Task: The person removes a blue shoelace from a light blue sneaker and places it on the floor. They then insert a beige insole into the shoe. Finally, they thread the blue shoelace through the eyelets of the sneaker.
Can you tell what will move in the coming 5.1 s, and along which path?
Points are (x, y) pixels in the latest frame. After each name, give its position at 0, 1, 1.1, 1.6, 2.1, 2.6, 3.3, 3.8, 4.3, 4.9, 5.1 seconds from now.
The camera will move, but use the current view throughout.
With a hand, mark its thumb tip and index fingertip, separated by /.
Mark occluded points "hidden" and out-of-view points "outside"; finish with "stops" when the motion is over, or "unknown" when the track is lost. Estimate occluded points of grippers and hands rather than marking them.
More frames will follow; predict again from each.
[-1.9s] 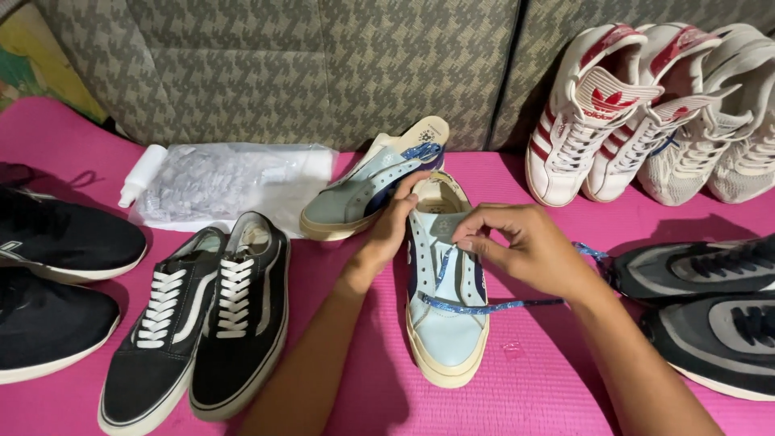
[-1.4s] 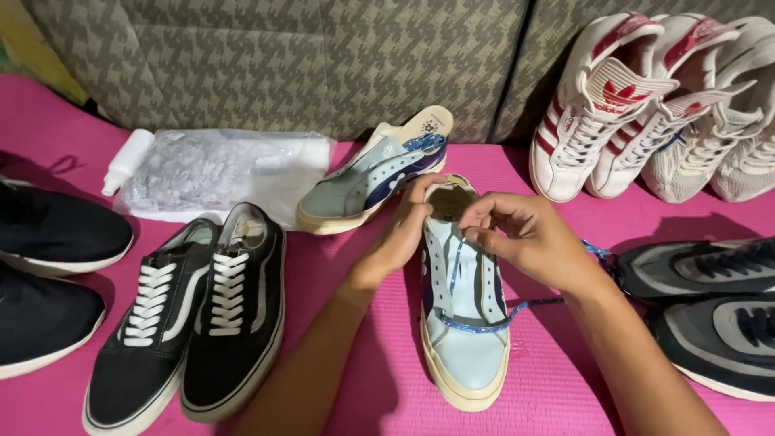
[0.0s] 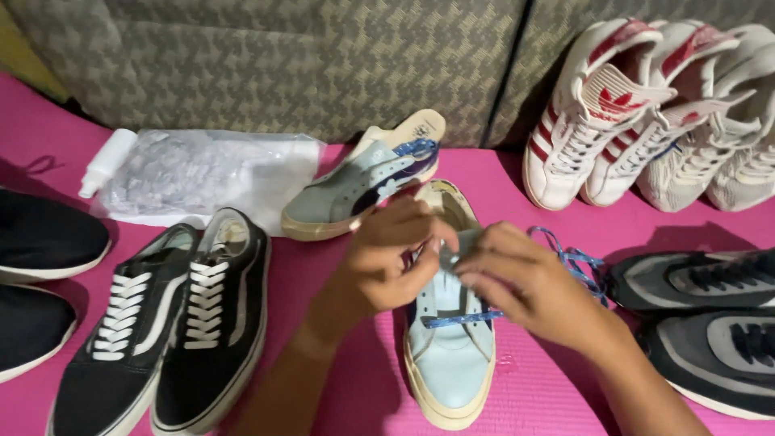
blue patterned shoelace: (499, 315) (476, 331) (475, 333) (473, 330) (467, 327) (477, 295) (480, 304) (480, 325) (485, 324) (478, 320) (472, 320)
left hand: (435, 237)/(458, 244) (455, 348)/(460, 337) (452, 347)/(451, 347) (410, 339)/(414, 329) (434, 342)/(437, 322) (433, 322)/(438, 295) (452, 315)/(439, 312) (477, 346)/(475, 326) (463, 343)/(455, 339) (465, 344)/(471, 323) (436, 344)/(435, 321)
right hand: (469, 281)/(460, 276) (498, 344)/(490, 339) (495, 345)/(489, 341) (497, 340)/(492, 338) (489, 338)/(484, 335) (523, 328)/(520, 327) (516, 322)/(518, 325) (504, 334)/(503, 335) (511, 331)/(512, 333) (508, 327)/(508, 330) (514, 327)/(514, 327)

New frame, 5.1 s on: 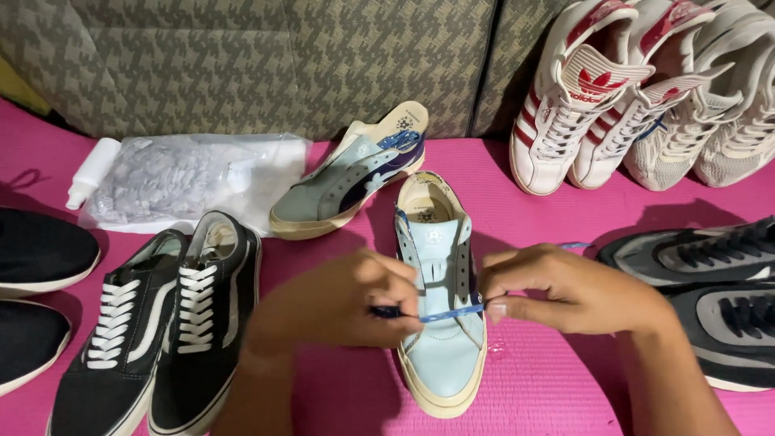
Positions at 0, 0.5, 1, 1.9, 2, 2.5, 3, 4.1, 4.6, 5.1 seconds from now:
blue patterned shoelace: (453, 312) (457, 302) (465, 303) (457, 304) (436, 307) (455, 305) (433, 309) (442, 342) stops
left hand: (418, 338)/(416, 315) (433, 330)/(441, 309) (448, 318)/(444, 313) (445, 313)/(433, 296) (435, 310)/(430, 301) (448, 324)/(447, 307) (394, 326)/(375, 329) (440, 310)/(433, 320) (450, 309)/(455, 303) (455, 313)/(462, 306)
right hand: (494, 317)/(495, 317) (492, 308)/(493, 312) (487, 310)/(484, 312) (491, 310)/(488, 312) (496, 305)/(493, 309) (488, 313)/(486, 316) (518, 317)/(494, 318) (501, 329)/(482, 328) (508, 325)/(485, 323) (501, 320)/(479, 322)

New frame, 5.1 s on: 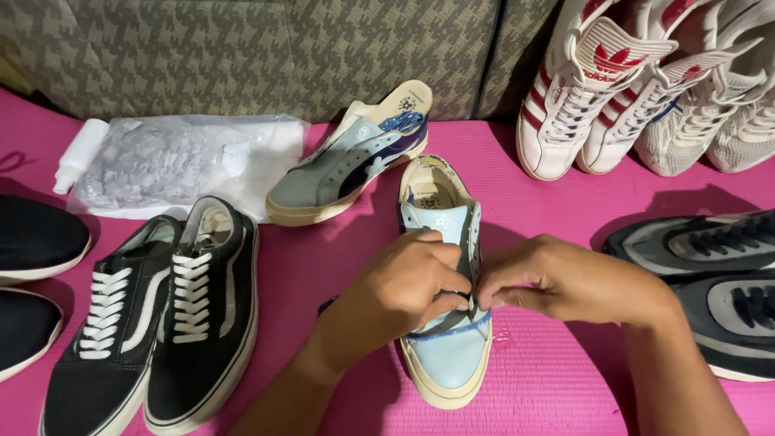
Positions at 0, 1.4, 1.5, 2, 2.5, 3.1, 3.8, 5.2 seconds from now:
blue patterned shoelace: (446, 333) (437, 336) (410, 318) (396, 314) (390, 321) (408, 318) (410, 306) (389, 307)
left hand: (462, 305)/(469, 297) (442, 284)/(446, 273) (428, 236)/(429, 208) (403, 225)/(404, 200) (413, 210)/(408, 182) (413, 225)/(407, 207) (420, 189)/(416, 190) (377, 176)/(390, 171)
right hand: (508, 313)/(486, 314) (471, 311)/(466, 301) (473, 311)/(479, 307) (473, 314)/(473, 306) (446, 201)/(444, 195) (493, 198)/(489, 196) (507, 187)/(496, 177) (484, 202)/(470, 193)

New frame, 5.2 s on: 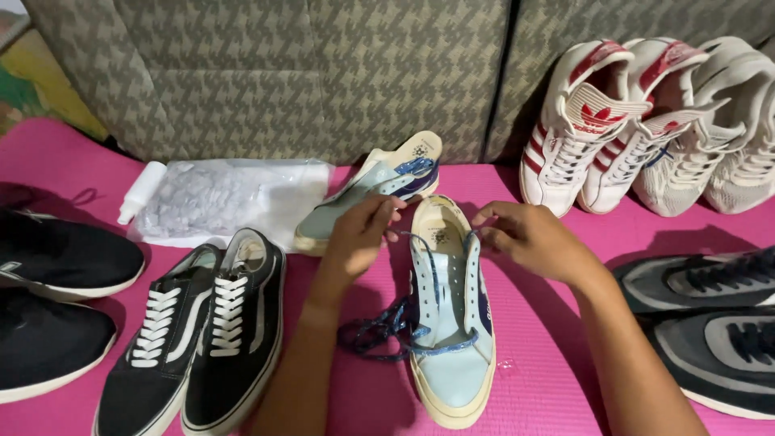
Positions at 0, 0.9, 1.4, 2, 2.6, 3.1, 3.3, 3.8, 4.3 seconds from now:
blue patterned shoelace: (400, 329) (408, 332) (402, 334) (403, 329) (415, 320) stops
left hand: (391, 211)/(403, 207) (452, 241)/(439, 234) (411, 220)/(403, 206) (399, 220)/(399, 217) (449, 212)/(448, 200) (449, 211)/(452, 205) (450, 212)/(452, 203) (448, 209)/(449, 197) (447, 212)/(450, 204)
right hand: (485, 235)/(473, 227) (482, 237)/(473, 230) (481, 232)/(475, 230) (493, 234)/(484, 234) (467, 226)/(471, 199) (460, 228)/(460, 218) (464, 226)/(464, 219) (462, 223)/(451, 219) (469, 216)/(447, 218)

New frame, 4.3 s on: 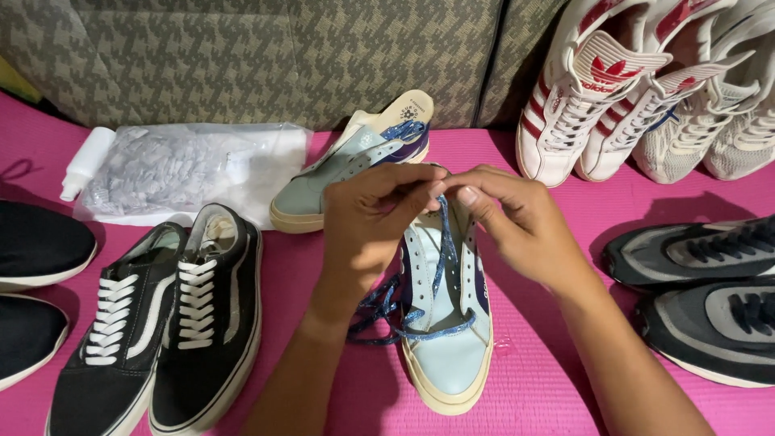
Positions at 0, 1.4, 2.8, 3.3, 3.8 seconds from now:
blue patterned shoelace: (404, 311) (399, 310) (411, 297) (403, 287) (401, 287)
left hand: (439, 189)/(442, 179) (428, 233)/(416, 232) (438, 223)/(413, 250) (382, 301)/(389, 277) (381, 299)/(384, 284)
right hand: (463, 193)/(438, 195) (456, 212)/(458, 215) (488, 169)/(488, 174) (531, 189)/(532, 203) (534, 199)/(532, 209)

